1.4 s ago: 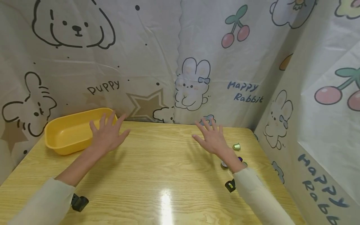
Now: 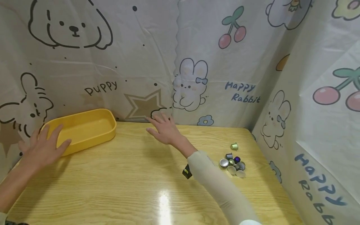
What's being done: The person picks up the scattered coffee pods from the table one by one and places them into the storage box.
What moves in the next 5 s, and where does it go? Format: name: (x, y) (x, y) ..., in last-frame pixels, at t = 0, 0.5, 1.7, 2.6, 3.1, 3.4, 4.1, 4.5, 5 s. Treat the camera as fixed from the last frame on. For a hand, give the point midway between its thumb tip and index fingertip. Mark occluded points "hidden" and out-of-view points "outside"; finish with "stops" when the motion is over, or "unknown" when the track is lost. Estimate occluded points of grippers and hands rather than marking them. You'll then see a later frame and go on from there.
yellow plastic storage box: (79, 131) (79, 131) (79, 131) (79, 132) (79, 132) (81, 134) (83, 135) (85, 135) (86, 135)
left hand: (68, 130) (59, 131) (52, 135) (50, 137) (49, 138) (52, 139) (53, 138) stops
right hand: (148, 123) (136, 119) (114, 120) (115, 121) (115, 122) (117, 124) (118, 123) (120, 123) (122, 122)

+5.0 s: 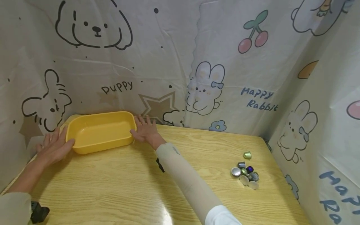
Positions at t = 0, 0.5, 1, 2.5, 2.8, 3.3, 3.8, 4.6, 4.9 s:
yellow plastic storage box: (101, 133) (105, 132) (109, 131) (131, 128) (135, 128) (142, 129) (151, 130) (166, 136) (169, 140)
left hand: (71, 131) (74, 129) (79, 128) (101, 123) (105, 123) unknown

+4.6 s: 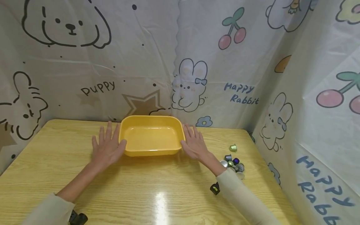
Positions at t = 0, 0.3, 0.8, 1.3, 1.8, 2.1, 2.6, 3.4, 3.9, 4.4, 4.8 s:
yellow plastic storage box: (152, 135) (156, 139) (162, 145) (167, 150) (169, 155) (169, 159) (169, 161) stops
left hand: (122, 130) (127, 133) (133, 139) unknown
right hand: (183, 131) (186, 135) (193, 141) (197, 146) (199, 151) (200, 153) (200, 156) unknown

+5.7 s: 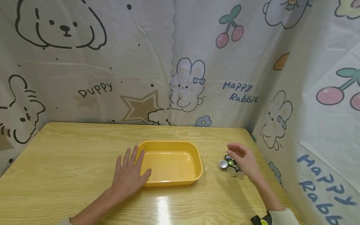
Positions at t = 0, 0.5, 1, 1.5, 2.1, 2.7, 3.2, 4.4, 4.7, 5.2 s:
black coffee pod with foil lid: (240, 174) (240, 174) (240, 174) (240, 174) (240, 174) (240, 174) (239, 175) (239, 175) (240, 171) (222, 157)
right hand: (226, 148) (243, 162) (244, 170) (241, 171) (240, 171) (240, 168) (239, 170) (240, 172) (241, 169) (224, 157)

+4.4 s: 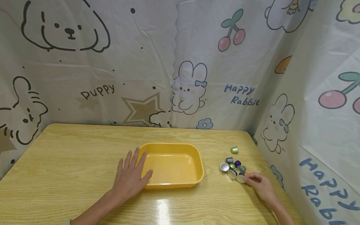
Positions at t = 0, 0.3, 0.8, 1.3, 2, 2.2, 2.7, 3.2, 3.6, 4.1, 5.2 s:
black coffee pod with foil lid: (241, 178) (242, 174) (223, 159) (193, 155) (169, 154) (166, 155) (161, 156) (157, 159) (156, 161) stops
right hand: (241, 175) (243, 172) (225, 160) (196, 155) (172, 152) (169, 154) (164, 154) (161, 157) (159, 159) (157, 160) (167, 153)

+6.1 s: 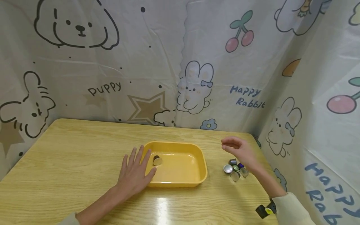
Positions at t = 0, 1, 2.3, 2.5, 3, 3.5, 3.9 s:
right hand: (220, 143) (249, 156) (244, 163) (243, 163) stops

